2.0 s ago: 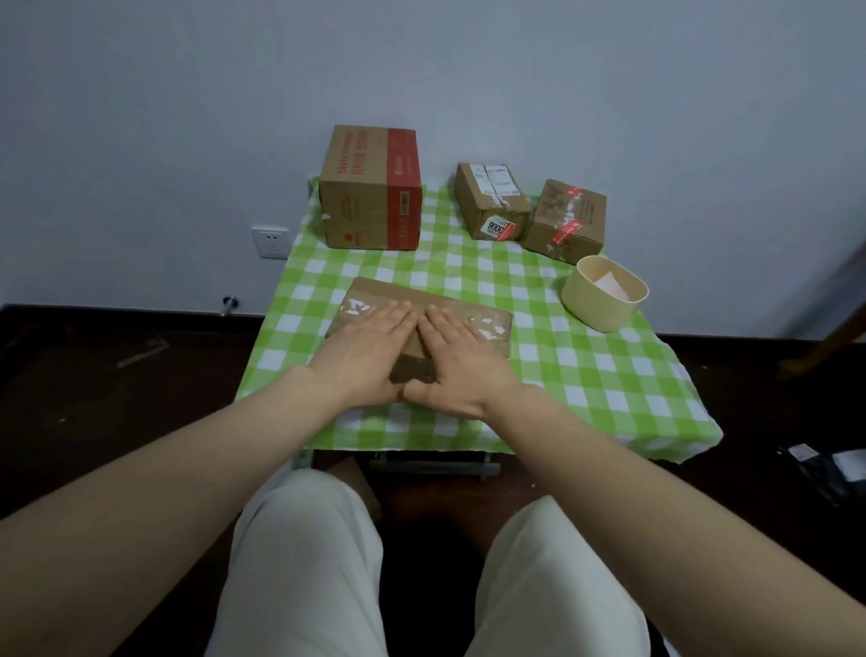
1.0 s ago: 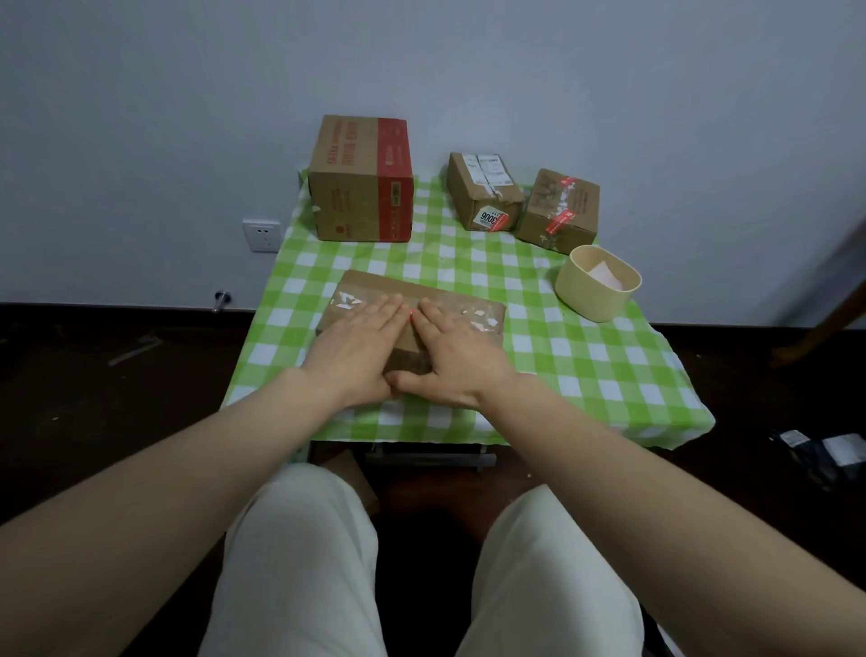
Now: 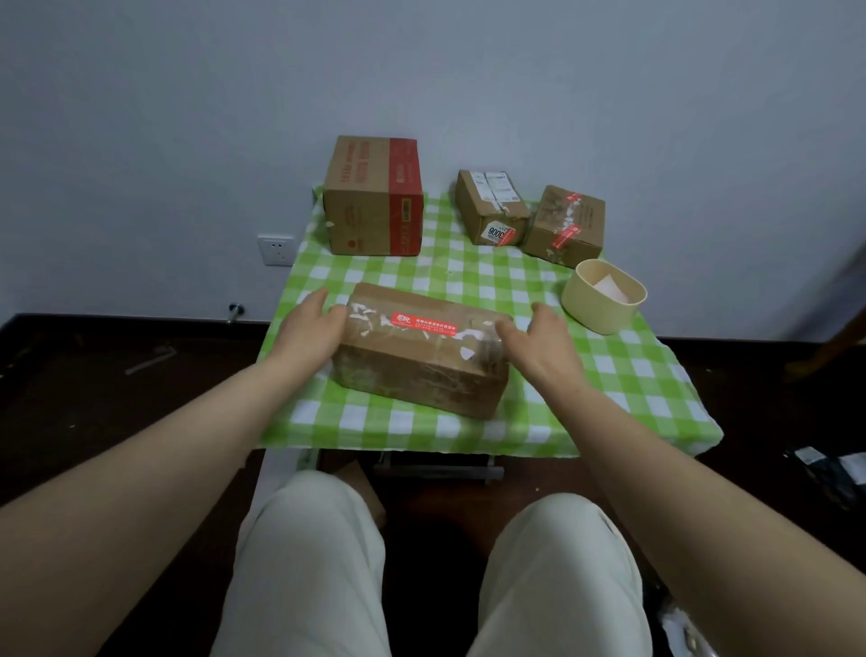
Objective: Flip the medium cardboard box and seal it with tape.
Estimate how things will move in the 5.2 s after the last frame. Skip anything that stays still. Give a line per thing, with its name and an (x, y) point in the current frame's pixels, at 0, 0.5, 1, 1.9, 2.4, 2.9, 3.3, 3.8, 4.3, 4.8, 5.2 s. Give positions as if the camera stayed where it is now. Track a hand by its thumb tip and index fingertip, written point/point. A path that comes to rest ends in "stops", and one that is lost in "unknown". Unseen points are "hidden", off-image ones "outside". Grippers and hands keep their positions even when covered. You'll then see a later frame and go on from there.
medium brown cardboard box: (421, 348) (438, 300) (434, 327) (426, 336) (400, 326) (404, 335) stops
red tape strip: hidden hidden (414, 340) (414, 340) (414, 340) (414, 340) (458, 323) (459, 326) (449, 325) stops
left hand: (340, 304)/(339, 296) (345, 299)/(369, 266) (370, 355)/(364, 288) (397, 367)/(370, 335) (398, 337)/(406, 337) (429, 311)/(438, 281) (435, 331)/(439, 299) stops
right hand: (502, 314)/(529, 311) (537, 261)/(513, 290) (522, 357)/(511, 302) (484, 298)/(512, 271) (432, 353)/(449, 313) (475, 300)/(468, 288) (467, 303)/(454, 306) (462, 303)/(459, 310) (472, 295)/(459, 305) (456, 303)/(460, 304) (454, 303)/(459, 300)

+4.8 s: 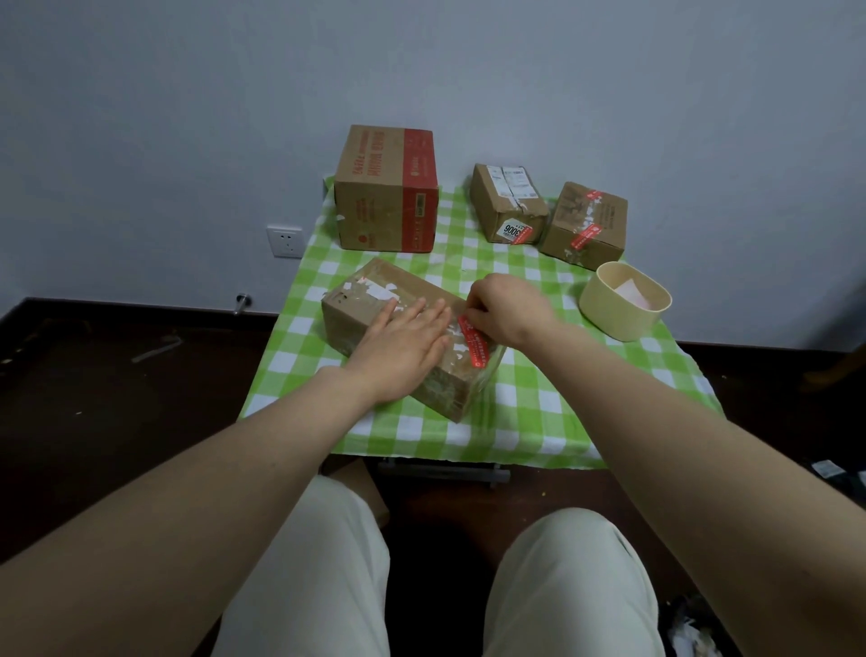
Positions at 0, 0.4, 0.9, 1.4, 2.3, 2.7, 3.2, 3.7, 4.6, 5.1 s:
red tape strip: (474, 341) (474, 342) (476, 340) (478, 337) (485, 335) (500, 338) (546, 331) (529, 316) (537, 310) (552, 309)
left hand: (446, 333)/(451, 300) (446, 333)/(451, 300) (446, 333)/(451, 299) (447, 333)/(451, 301) (447, 333)/(451, 301) (448, 336)/(453, 302) (450, 336)/(453, 303) (517, 333)/(499, 305) (525, 297)/(529, 289) (523, 303)/(542, 292)
right hand: (472, 305)/(476, 306) (470, 305)/(475, 302) (472, 300)/(477, 300) (481, 297)/(481, 300) (489, 293)/(489, 298) (511, 298)/(512, 308) (549, 300)/(544, 309) (534, 295)/(536, 303) (534, 314)/(528, 309) (550, 302)/(537, 313)

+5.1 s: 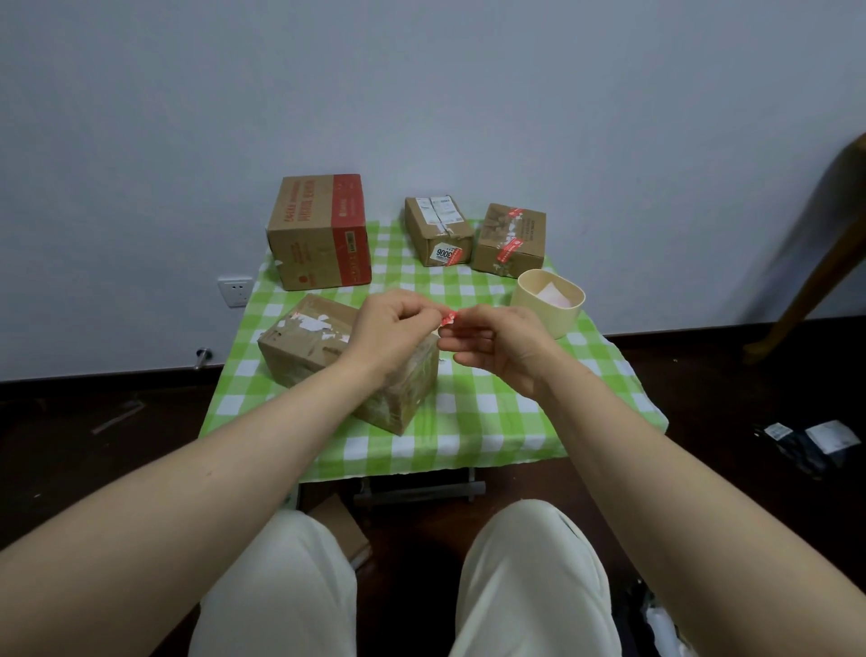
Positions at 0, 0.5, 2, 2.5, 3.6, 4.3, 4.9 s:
cream plastic bowl: (548, 302) (548, 302) (548, 302) (548, 302) (523, 306) (508, 305) (498, 306)
red tape strip: (448, 318) (459, 317) (553, 303) (553, 303) (522, 310) hidden hidden
left hand: (430, 317)/(445, 306) (455, 321)/(456, 311) (484, 273)/(487, 267) (499, 284)/(506, 280) (517, 329)/(504, 248) (446, 288)/(428, 249) (315, 321)/(280, 330)
right hand: (452, 313)/(443, 325) (459, 317)/(464, 332) (577, 281)/(559, 274) (568, 302)/(573, 287) (530, 317)/(533, 311) (531, 291)/(518, 277) (392, 403)/(406, 316)

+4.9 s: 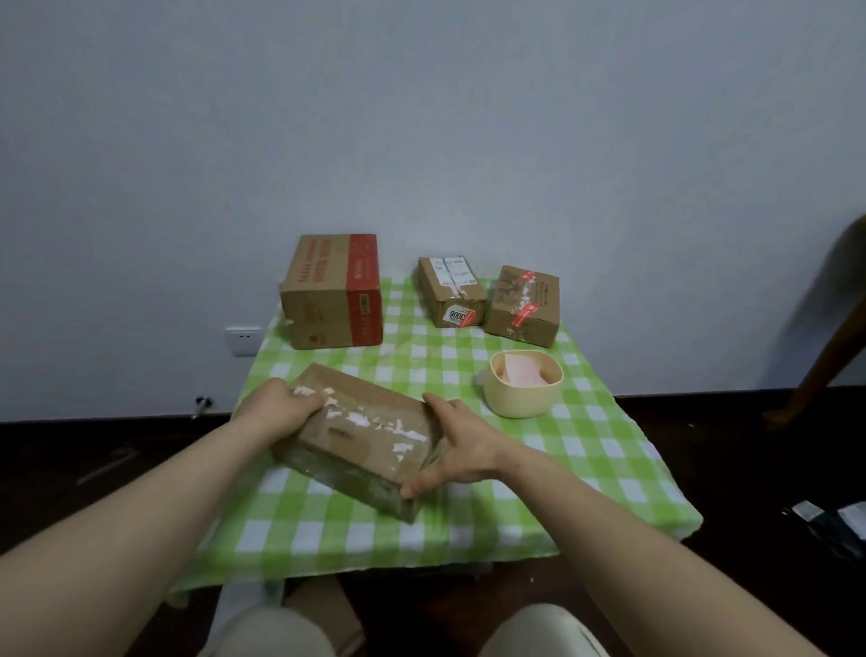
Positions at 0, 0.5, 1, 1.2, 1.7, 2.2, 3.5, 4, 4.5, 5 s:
medium brown cardboard box: (359, 438) (362, 437) (367, 436) (361, 425) (369, 395) (377, 434) (380, 436) (382, 436) (365, 381) (331, 345)
left hand: (325, 392)/(288, 398) (369, 469)/(370, 399) (326, 472)/(279, 384) (319, 430)/(287, 392) (300, 358)/(300, 350) (330, 410)/(315, 427) (381, 467)/(386, 403) (378, 423)/(297, 385) (316, 348)/(285, 340) (323, 311)/(296, 338)
right hand: (404, 493)/(421, 390) (395, 472)/(394, 405) (424, 483)/(438, 384) (415, 432)/(438, 375) (446, 338)/(438, 389) (404, 413)/(437, 426) (400, 470)/(392, 405) (427, 476)/(435, 369) (416, 435)/(404, 338) (364, 396)/(402, 303)

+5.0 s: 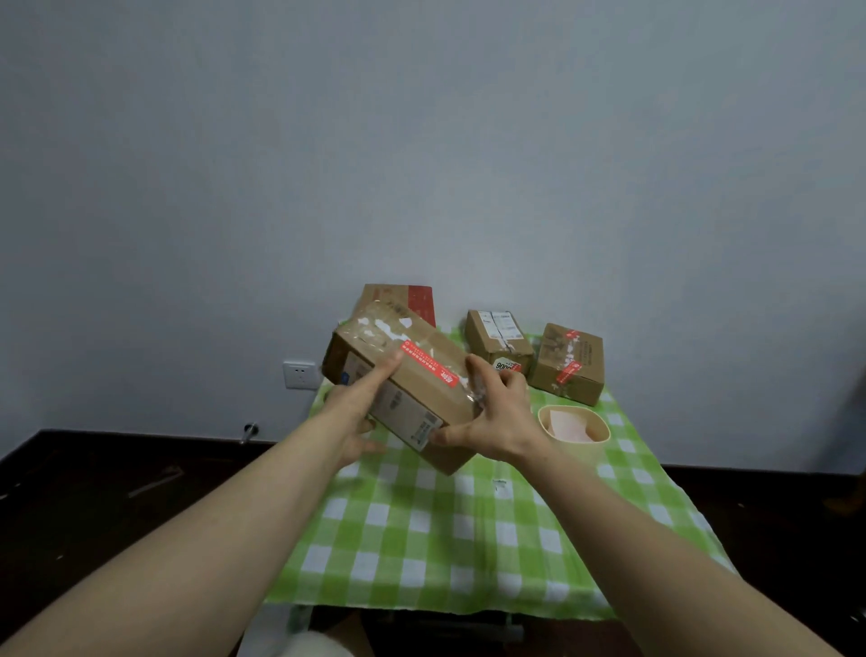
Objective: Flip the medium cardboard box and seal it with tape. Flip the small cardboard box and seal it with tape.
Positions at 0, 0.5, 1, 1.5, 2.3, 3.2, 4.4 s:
medium brown cardboard box: (405, 386) (391, 395) (419, 368) (393, 397) (375, 425) stops
small cardboard box with white labels: (499, 340) (499, 340) (499, 340) (499, 340) (499, 340) (490, 326) (515, 448)
left hand: (404, 356)/(371, 378) (387, 361)/(361, 382) (387, 342)/(397, 359) (393, 386)/(387, 396) (432, 339)/(421, 323) (459, 321)/(463, 311) (502, 407)/(493, 421)
right hand: (434, 435)/(468, 354) (427, 453)/(428, 376) (457, 384)/(456, 384) (451, 411)/(439, 429) (482, 365)/(487, 359) (476, 344)/(509, 324) (545, 410)/(540, 397)

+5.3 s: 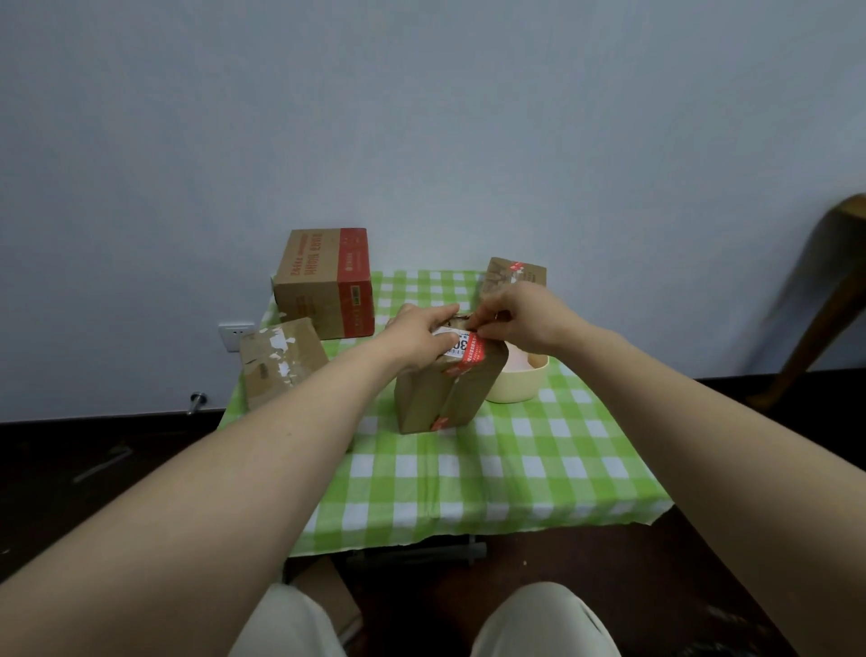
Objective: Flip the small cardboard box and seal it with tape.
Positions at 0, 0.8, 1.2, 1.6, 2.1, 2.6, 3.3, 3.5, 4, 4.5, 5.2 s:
small cardboard box with white labels: (451, 377) (449, 375) (449, 374) (449, 374) (447, 372) (449, 452) (446, 470) stops
red tape strip: (471, 352) (470, 349) (469, 347) (469, 347) (471, 343) (461, 367) (456, 390) (455, 389) (455, 389) (456, 387) (447, 396)
left hand: (455, 336)/(454, 304) (454, 331)/(451, 300) (454, 330)/(451, 301) (454, 329)/(452, 301) (451, 382)/(445, 300) (444, 375)/(426, 359) (474, 441)/(468, 395) (479, 444)/(468, 397) (480, 444)/(469, 397) (479, 444)/(468, 398) (465, 433)/(469, 397)
right hand: (479, 328)/(467, 323) (474, 318)/(470, 318) (475, 325)/(458, 299) (480, 320)/(472, 321) (479, 316)/(475, 319) (472, 356)/(472, 355) (465, 380)/(466, 381) (475, 374)/(465, 375) (474, 371)/(465, 378) (470, 374)/(450, 350) (454, 385)/(447, 384)

